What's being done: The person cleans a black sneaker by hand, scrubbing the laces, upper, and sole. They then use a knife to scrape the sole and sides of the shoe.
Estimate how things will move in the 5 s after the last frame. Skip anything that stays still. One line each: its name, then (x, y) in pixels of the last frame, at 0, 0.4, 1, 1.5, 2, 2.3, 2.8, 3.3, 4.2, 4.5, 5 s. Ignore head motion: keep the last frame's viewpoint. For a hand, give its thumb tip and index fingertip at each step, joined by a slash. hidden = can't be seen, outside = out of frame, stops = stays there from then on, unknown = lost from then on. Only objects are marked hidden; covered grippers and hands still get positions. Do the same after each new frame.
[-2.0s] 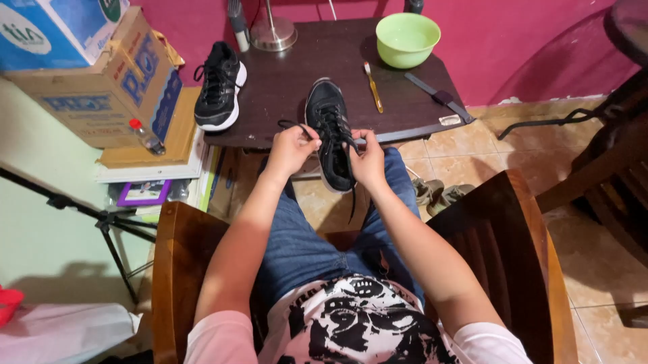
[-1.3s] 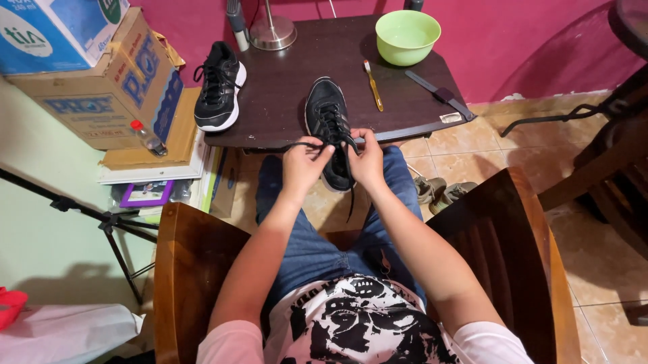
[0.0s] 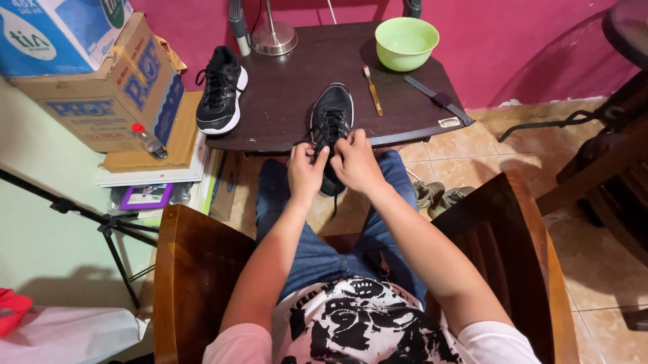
left hand: (327, 149)/(312, 148) (326, 145)/(310, 147) (327, 141)/(311, 140) (326, 142)/(317, 136) (328, 144)/(323, 137) (332, 157)/(334, 146) (329, 149)/(331, 145) (336, 138)/(336, 134) (333, 130)/(331, 126) (325, 139)/(327, 137) (328, 134)/(327, 131)
right hand: (335, 156)/(338, 154) (380, 145)/(372, 154) (462, 174)/(460, 178) (356, 179)/(354, 181) (348, 153)/(343, 147) (343, 158)/(344, 149) (337, 158)/(346, 151) (338, 144)/(338, 135) (337, 136)/(335, 130) (334, 133)/(332, 128) (337, 129)/(333, 123)

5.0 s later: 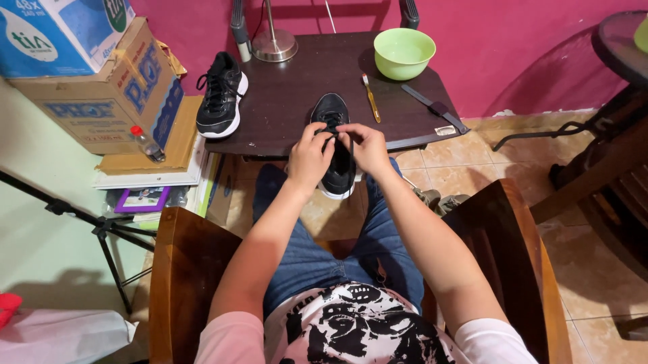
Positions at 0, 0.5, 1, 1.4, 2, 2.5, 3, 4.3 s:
black sneaker with white sole: (334, 145) (335, 144) (334, 144) (335, 145) (336, 145) (333, 147) (332, 129) (330, 128)
left hand: (331, 139)/(330, 136) (331, 140)/(330, 139) (331, 147)/(325, 147) (302, 108)/(297, 123) (340, 143)/(331, 141) (328, 142)/(320, 142) (319, 106)/(313, 108) (307, 107)/(312, 105)
right hand: (340, 134)/(336, 128) (338, 136)/(338, 137) (334, 137)/(334, 136) (341, 131)/(338, 126) (344, 136)/(346, 127) (349, 137)/(350, 131) (348, 111)/(350, 106) (367, 122)/(354, 109)

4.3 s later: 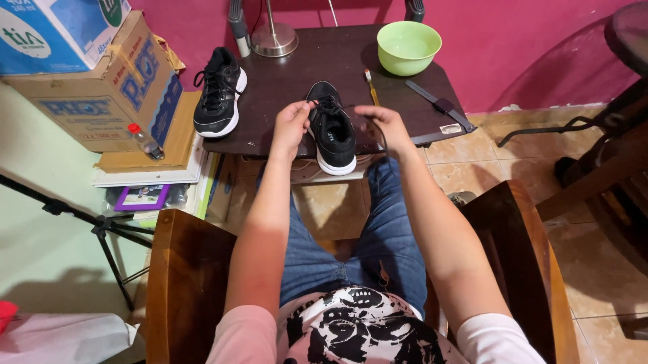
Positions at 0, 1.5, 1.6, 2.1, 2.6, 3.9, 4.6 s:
left hand: (307, 105)/(312, 103) (329, 101)/(331, 98) (330, 100)/(333, 97) (335, 106)/(327, 96) (334, 107)/(328, 104) (313, 114)/(311, 119) (317, 119)/(315, 104)
right hand: (369, 121)/(356, 107) (343, 96)/(335, 92) (343, 103)/(335, 94) (336, 105)/(332, 98) (339, 105)/(342, 91) (360, 116)/(362, 114) (357, 114)/(357, 105)

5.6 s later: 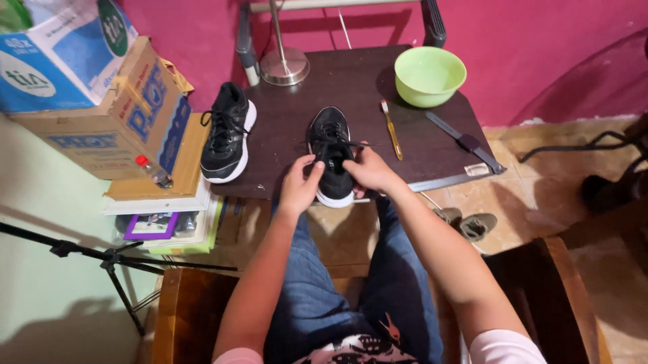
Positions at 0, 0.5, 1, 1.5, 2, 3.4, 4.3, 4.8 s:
black sneaker with white sole: (331, 156) (286, 114) (248, 142) stops
black sneaker with white sole: (227, 133) (224, 124) (228, 125) (210, 113) (340, 167) (351, 172) (334, 187) (331, 201)
left hand: (321, 163)/(313, 158) (233, 158)/(222, 152) (245, 167)/(200, 138) (214, 158)/(172, 136) (292, 203)/(285, 152) (288, 147)/(278, 135) (335, 221)/(313, 203) (333, 227)/(312, 214)
right hand: (339, 164)/(349, 159) (297, 117)/(307, 110) (313, 126)/(316, 123) (323, 157)/(322, 145) (402, 173)/(367, 133) (337, 212)/(370, 192) (339, 222)/(357, 226) (335, 221)/(349, 225)

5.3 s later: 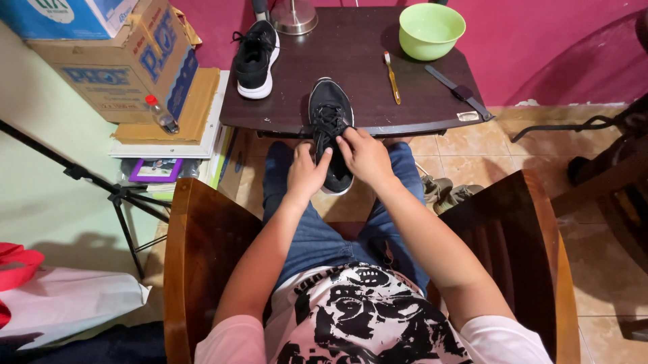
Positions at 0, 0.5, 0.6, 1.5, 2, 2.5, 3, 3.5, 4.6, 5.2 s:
black sneaker with white sole: (330, 132) (329, 125) (330, 124) (334, 123) (339, 119) (336, 121) (335, 123) (346, 108) (332, 119) (299, 95)
left hand: (331, 148)/(314, 147) (321, 137)/(309, 130) (319, 138)/(310, 132) (304, 123)/(310, 130) (292, 178)/(279, 118) (333, 148)/(328, 139) (307, 124)/(304, 126) (306, 146)/(292, 125) (328, 145)/(303, 117) (301, 125)/(269, 94)
right hand: (337, 141)/(347, 142) (390, 89)/(387, 104) (435, 61)/(431, 68) (345, 142)/(349, 118) (353, 134)/(356, 118) (344, 143)/(351, 121) (346, 143)/(356, 119) (356, 135)/(367, 108) (397, 200)/(401, 194) (403, 168)/(401, 160)

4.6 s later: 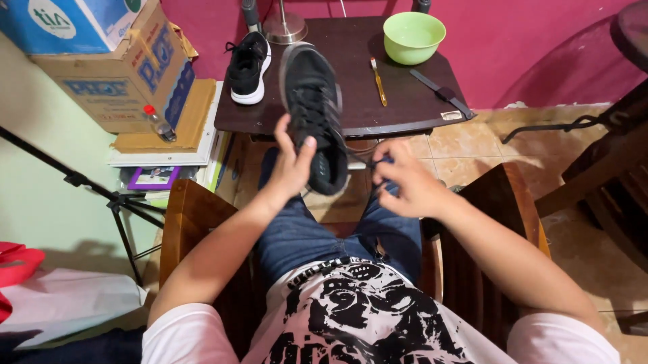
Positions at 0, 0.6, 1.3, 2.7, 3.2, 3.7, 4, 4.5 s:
black sneaker with white sole: (314, 118) (282, 96) (340, 140) (339, 137) (342, 141) (341, 140) (343, 141) (334, 136)
left hand: (311, 141)/(287, 117) (284, 123)/(254, 96) (342, 167)/(316, 132) (343, 169)/(316, 132) (344, 172)/(317, 133) (344, 171)/(317, 134) (343, 169)/(318, 134) (331, 155)/(307, 128)
right hand: (377, 191)/(380, 185) (384, 163)/(381, 155) (365, 171)/(362, 162) (379, 160)/(381, 155) (385, 156)/(384, 152) (382, 153)/(382, 152) (369, 167)/(368, 153) (380, 152)/(377, 142)

